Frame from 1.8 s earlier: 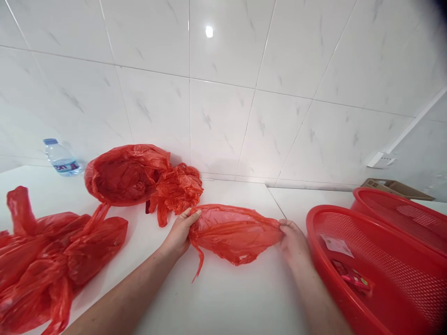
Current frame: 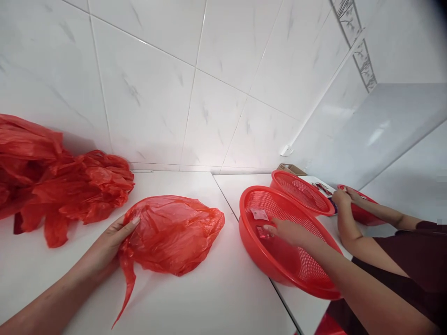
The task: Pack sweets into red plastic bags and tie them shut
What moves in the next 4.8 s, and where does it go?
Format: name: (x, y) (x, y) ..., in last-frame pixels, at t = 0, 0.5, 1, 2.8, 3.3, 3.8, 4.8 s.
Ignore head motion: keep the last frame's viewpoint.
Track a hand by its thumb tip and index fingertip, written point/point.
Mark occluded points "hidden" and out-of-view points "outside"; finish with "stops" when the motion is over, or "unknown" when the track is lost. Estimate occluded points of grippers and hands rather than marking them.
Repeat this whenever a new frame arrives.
red plastic bag: (173, 234) (175, 234) (175, 235) (174, 241) (164, 244) (169, 241) (162, 228)
bunch of pink wrapped sweets: (261, 222) (258, 219) (257, 215) (167, 239) (167, 239) (167, 239) hidden
dark red wrapped sweet: hidden hidden hidden (258, 205) (164, 219) (164, 219) hidden
left hand: (144, 221)/(150, 210) (145, 220)/(152, 210) (144, 220)/(152, 211) (137, 224)/(149, 214) (135, 225)/(148, 215) (135, 226)/(146, 217) (97, 201)/(103, 188)

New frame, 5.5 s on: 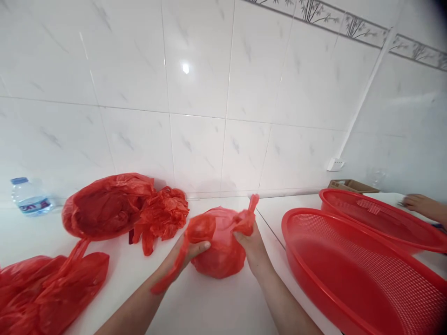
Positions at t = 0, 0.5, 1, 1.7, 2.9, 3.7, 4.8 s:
red plastic bag: (219, 244) (225, 257) (228, 279) (225, 300) (229, 291) (229, 286) (227, 287)
left hand: (210, 243)/(213, 227) (191, 234)/(201, 236) (197, 231)/(200, 246) (222, 258)/(219, 254) (222, 266)/(218, 252) (208, 247)/(208, 254) (214, 248)/(212, 256)
right hand: (234, 227)/(241, 211) (254, 226)/(253, 229) (251, 230)/(236, 243) (211, 255)/(210, 252) (224, 242)/(222, 259) (230, 245)/(218, 247) (219, 260)/(215, 241)

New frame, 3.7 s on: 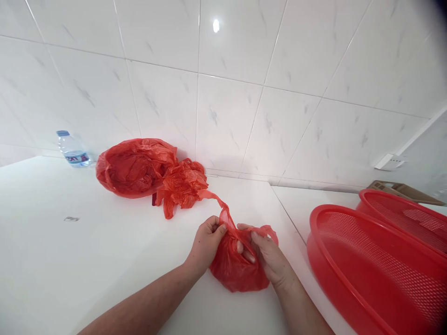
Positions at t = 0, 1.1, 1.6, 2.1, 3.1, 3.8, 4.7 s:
red plastic bag: (240, 263) (237, 264) (239, 265) (246, 255) (142, 249) (42, 233) (42, 233)
pile of crumpled red plastic bags: (182, 185) (182, 185) (182, 185) (182, 185) (182, 185) (184, 182) (211, 185)
left hand: (226, 226)/(226, 233) (234, 228)/(230, 236) (238, 235)/(234, 239) (248, 265)/(245, 275) (113, 260)/(141, 236) (197, 195)/(196, 178) (214, 206)/(212, 186)
right hand: (252, 230)/(237, 228) (238, 241)/(235, 221) (241, 238)/(232, 229) (268, 227)/(264, 221) (252, 229)/(249, 231) (252, 230)/(248, 232) (239, 205)/(234, 205)

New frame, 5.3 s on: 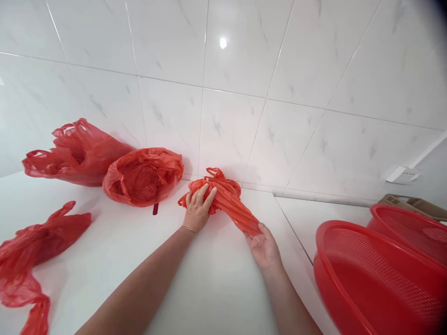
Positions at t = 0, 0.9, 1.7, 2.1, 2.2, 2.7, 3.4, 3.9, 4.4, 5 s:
pile of crumpled red plastic bags: (212, 192) (210, 196) (201, 192) stops
red plastic bag: (239, 212) (265, 226) (261, 217) (260, 223) (257, 224) (257, 240) (248, 276) (225, 282) (240, 294) (243, 286)
left hand: (208, 204)/(214, 190) (225, 209)/(240, 197) (237, 216)/(241, 206) (236, 214)/(236, 221) (235, 213)/(231, 222) (243, 224)/(244, 234) (254, 252)/(263, 265) unknown
right hand: (259, 222)/(255, 221) (288, 234)/(288, 231) (262, 231)/(265, 227) (292, 226)/(290, 238) (300, 228)/(292, 234) (263, 233)/(264, 231) (265, 233)/(266, 238) (253, 308)/(250, 313) (302, 293)/(281, 296) (302, 330)/(286, 300)

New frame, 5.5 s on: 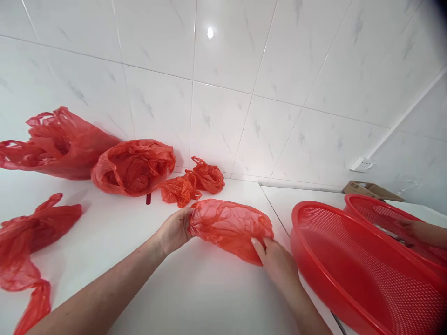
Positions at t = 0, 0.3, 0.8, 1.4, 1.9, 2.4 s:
red plastic bag: (230, 229) (229, 223) (226, 235) (228, 233) (221, 231) (221, 229)
left hand: (198, 211)/(201, 213) (201, 218)/(204, 223) (187, 213)/(194, 217) (193, 216)/(203, 219) (189, 211)/(202, 212) (198, 221)/(206, 218)
right hand: (256, 240)/(261, 253) (266, 223)/(263, 223) (264, 226)/(258, 228) (278, 226)/(272, 224) (230, 242)/(231, 229) (231, 242)/(232, 226)

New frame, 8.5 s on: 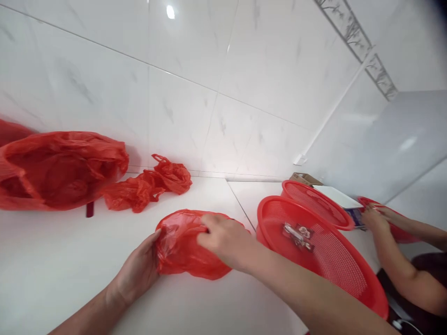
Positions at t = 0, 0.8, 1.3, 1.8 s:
white sweet packet: (293, 233) (293, 231) (272, 230) (234, 229)
right hand: (217, 237)/(212, 245) (288, 229)/(295, 226) unknown

